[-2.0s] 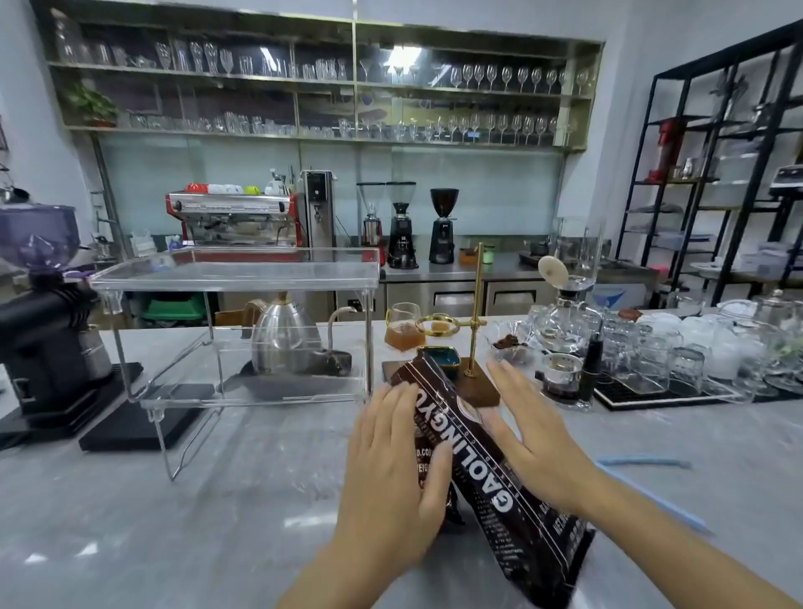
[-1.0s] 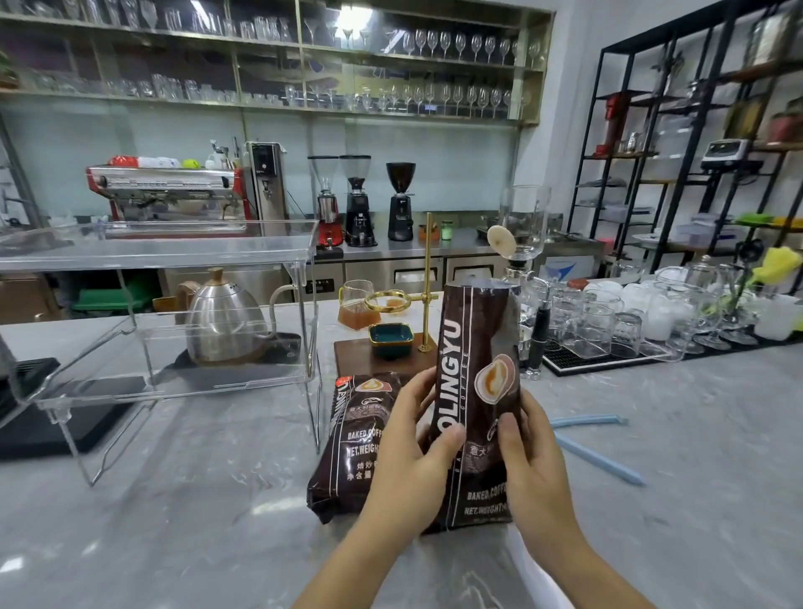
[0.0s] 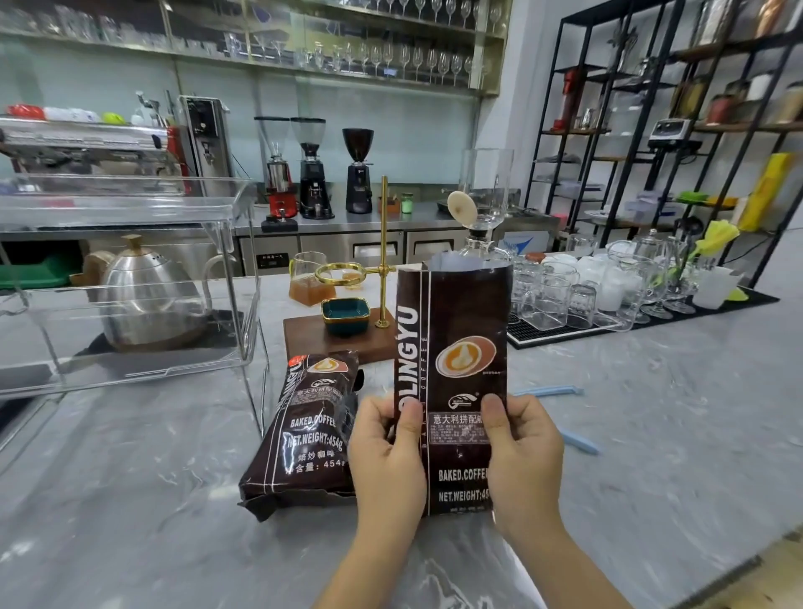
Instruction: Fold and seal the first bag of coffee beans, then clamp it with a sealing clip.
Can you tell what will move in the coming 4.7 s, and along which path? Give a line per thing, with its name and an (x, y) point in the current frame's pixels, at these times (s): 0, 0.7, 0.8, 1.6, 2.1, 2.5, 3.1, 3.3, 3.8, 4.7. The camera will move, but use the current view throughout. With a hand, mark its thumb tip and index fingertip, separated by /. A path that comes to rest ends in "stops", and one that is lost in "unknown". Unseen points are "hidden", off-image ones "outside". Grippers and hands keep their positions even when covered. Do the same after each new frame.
dark brown coffee bean bag: (454, 389) (474, 404) (484, 412) (459, 421) (450, 433) (437, 462) (431, 457) (404, 394) (384, 374) (374, 356)
left hand: (406, 401)/(413, 416) (399, 391)/(416, 410) (417, 402)/(423, 389) (378, 393)/(403, 411) (432, 426)/(429, 409) (410, 402)/(418, 413) (418, 371)/(423, 371) (397, 333)/(403, 316) (358, 312)/(367, 294) (352, 291)/(356, 285)
right hand: (484, 395)/(481, 408) (518, 393)/(492, 382) (501, 402)/(482, 390) (544, 408)/(500, 376) (453, 421)/(447, 398) (445, 412)/(439, 393) (432, 379)/(426, 368) (407, 334)/(399, 318) (382, 308)/(375, 282) (364, 278)/(357, 262)

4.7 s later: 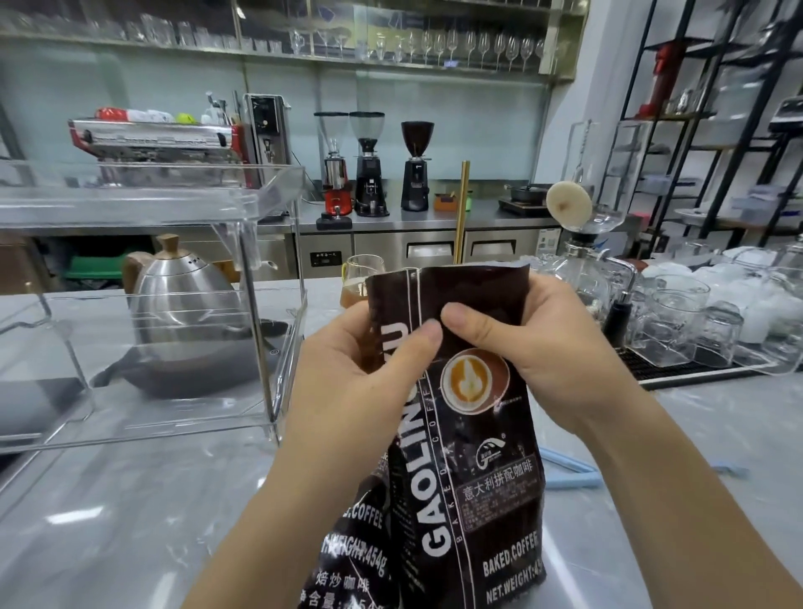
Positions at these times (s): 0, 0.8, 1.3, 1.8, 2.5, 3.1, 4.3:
dark brown coffee bean bag: (464, 439) (483, 448) (475, 451) (478, 478) (482, 500) (487, 501) (491, 508)
left hand: (431, 329)/(437, 320) (447, 372)/(448, 339) (410, 365)/(438, 349) (400, 371)/(433, 363) (451, 375)/(444, 337) (468, 368)/(475, 376) (489, 388)/(489, 382)
right hand: (453, 314)/(440, 287) (516, 352)/(482, 322) (510, 352)/(480, 333) (512, 354)/(493, 345) (503, 363)/(473, 350) (473, 368)/(476, 374) (483, 359)/(482, 370)

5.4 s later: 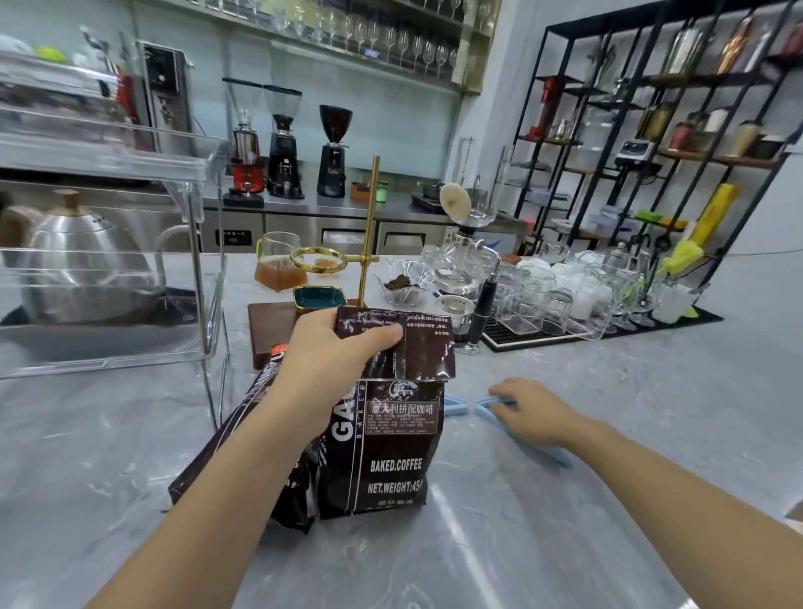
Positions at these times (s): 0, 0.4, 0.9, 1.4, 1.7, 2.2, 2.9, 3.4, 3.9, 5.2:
dark brown coffee bean bag: (384, 417) (382, 418) (382, 417) (382, 417) (383, 416) (392, 420) (392, 424) (392, 427) (390, 428) (378, 390)
light blue sealing clip: (524, 428) (497, 420) (510, 390) (520, 340) (515, 319) (461, 329) (426, 338) (411, 341) (402, 341) (385, 308)
left hand: (400, 326)/(392, 324) (399, 328)/(396, 325) (396, 328)/(392, 330) (397, 329)/(393, 329) (397, 332)/(394, 332) (411, 347)/(404, 337) (419, 358)/(415, 337) (419, 362)/(425, 336) (419, 361)/(426, 332) (363, 306)/(367, 309)
right hand: (493, 402)/(490, 391) (487, 425)/(485, 406) (498, 394)/(496, 384) (576, 324)/(563, 325) (587, 314)/(559, 309) (533, 324)/(500, 316) (485, 333)/(445, 324) (467, 335)/(432, 323) (449, 338)/(420, 327) (419, 300)/(400, 303)

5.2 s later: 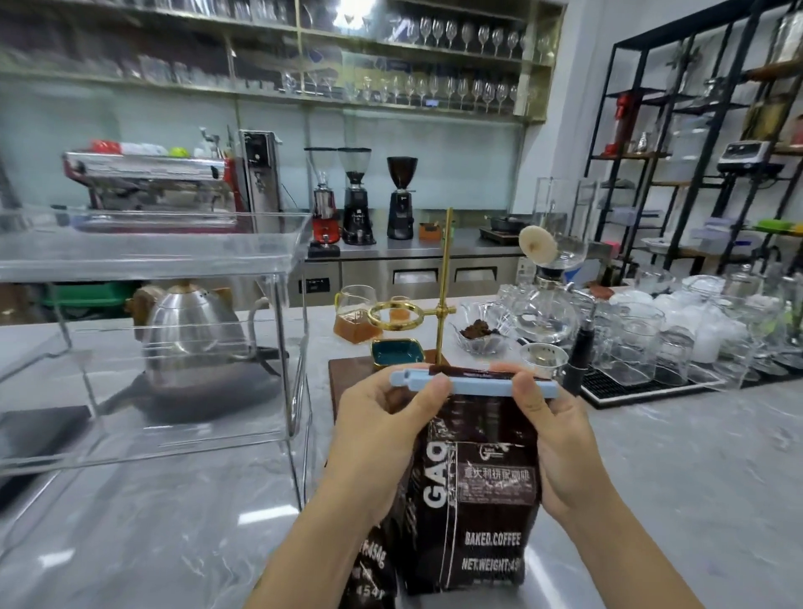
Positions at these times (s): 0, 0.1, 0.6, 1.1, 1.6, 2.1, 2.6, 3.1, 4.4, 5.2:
dark brown coffee bean bag: (470, 480) (473, 482) (487, 488) (484, 484) (477, 477) (470, 475) (510, 437) (483, 464) (69, 480) (64, 381)
light blue sealing clip: (474, 384) (480, 387) (499, 394) (494, 390) (471, 381) (460, 375) (507, 321) (479, 322) (104, 309) (103, 296)
left hand: (449, 382)/(452, 381) (452, 383)/(454, 380) (450, 372)/(459, 376) (438, 363)/(451, 357) (467, 395)/(471, 398) (470, 408)/(466, 409) (536, 459)/(486, 416) (521, 500)/(464, 447) outside outside
right hand: (514, 374)/(487, 369) (521, 379)/(492, 373) (548, 392)/(509, 380) (537, 391)/(509, 373) (475, 456)/(474, 421) (469, 503)/(463, 446) (525, 422)/(513, 398) (519, 435)/(479, 407) outside/(19, 431) outside/(39, 337)

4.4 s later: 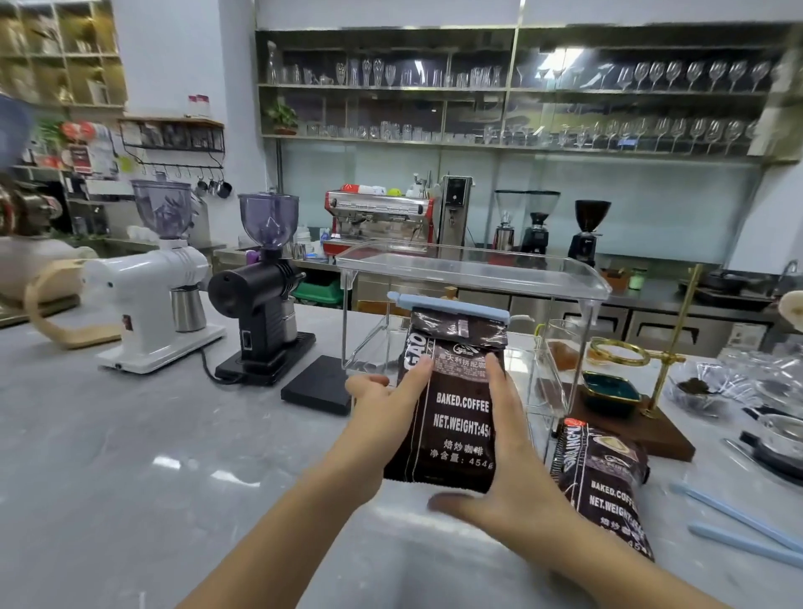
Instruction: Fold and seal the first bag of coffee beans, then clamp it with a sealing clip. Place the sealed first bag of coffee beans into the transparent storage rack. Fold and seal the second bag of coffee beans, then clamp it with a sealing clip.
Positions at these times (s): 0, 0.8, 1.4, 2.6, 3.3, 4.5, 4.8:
dark brown coffee bean bag: (452, 396) (426, 343) (419, 348) stops
dark brown coffee bean bag with orange sticker: (602, 490) (602, 490) (602, 490) (602, 490) (621, 499) (665, 438) (662, 439)
light blue sealing clip: (449, 305) (429, 297) (418, 318) stops
left hand: (424, 352)/(390, 377) (414, 381)/(411, 339) (388, 358)/(395, 338) (405, 379)/(425, 351) (587, 524)/(584, 522) (642, 492)/(613, 468) (631, 495)/(626, 477)
right hand: (420, 506)/(484, 357) (419, 387)/(440, 314) (431, 368)/(434, 321) (452, 372)/(452, 336) (643, 502)/(639, 480) (661, 503)/(675, 488) (663, 501)/(677, 491)

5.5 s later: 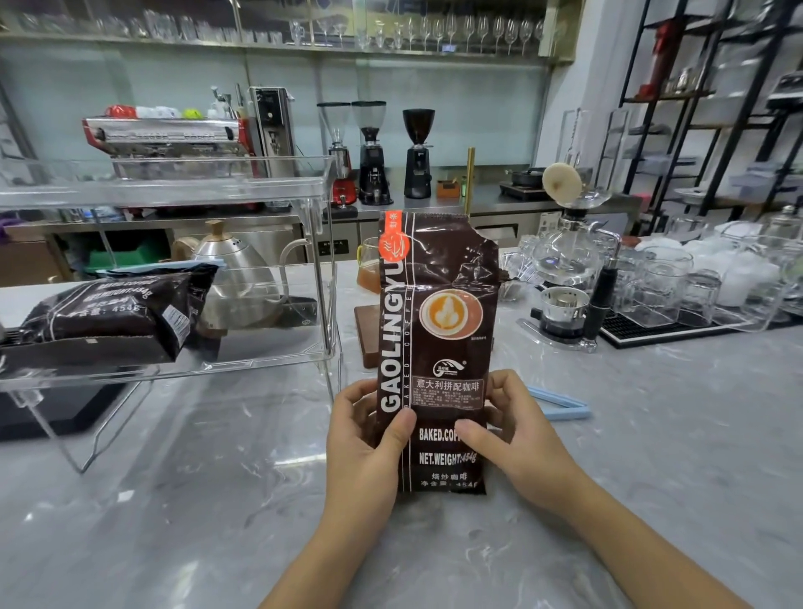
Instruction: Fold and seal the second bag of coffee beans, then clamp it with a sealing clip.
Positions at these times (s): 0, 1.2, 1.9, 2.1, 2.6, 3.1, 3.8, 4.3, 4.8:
dark brown coffee bean bag with orange sticker: (438, 352) (446, 380) (436, 364) (434, 365) (429, 361) (450, 380) (445, 363) (454, 356) (449, 353)
left hand: (405, 410)/(391, 385) (415, 408)/(401, 385) (409, 403)/(391, 380) (406, 403)/(392, 381) (399, 401)/(385, 371) (424, 409)/(410, 375) (431, 301)/(430, 284) (431, 298)/(449, 274) (418, 297)/(438, 277)
right hand: (455, 425)/(470, 399) (485, 386)/(450, 406) (462, 425)/(493, 444) (456, 449)/(466, 443) (460, 450)/(500, 467) (477, 402)/(470, 374) (448, 324)/(456, 289) (462, 312)/(452, 290) (460, 281)/(449, 291)

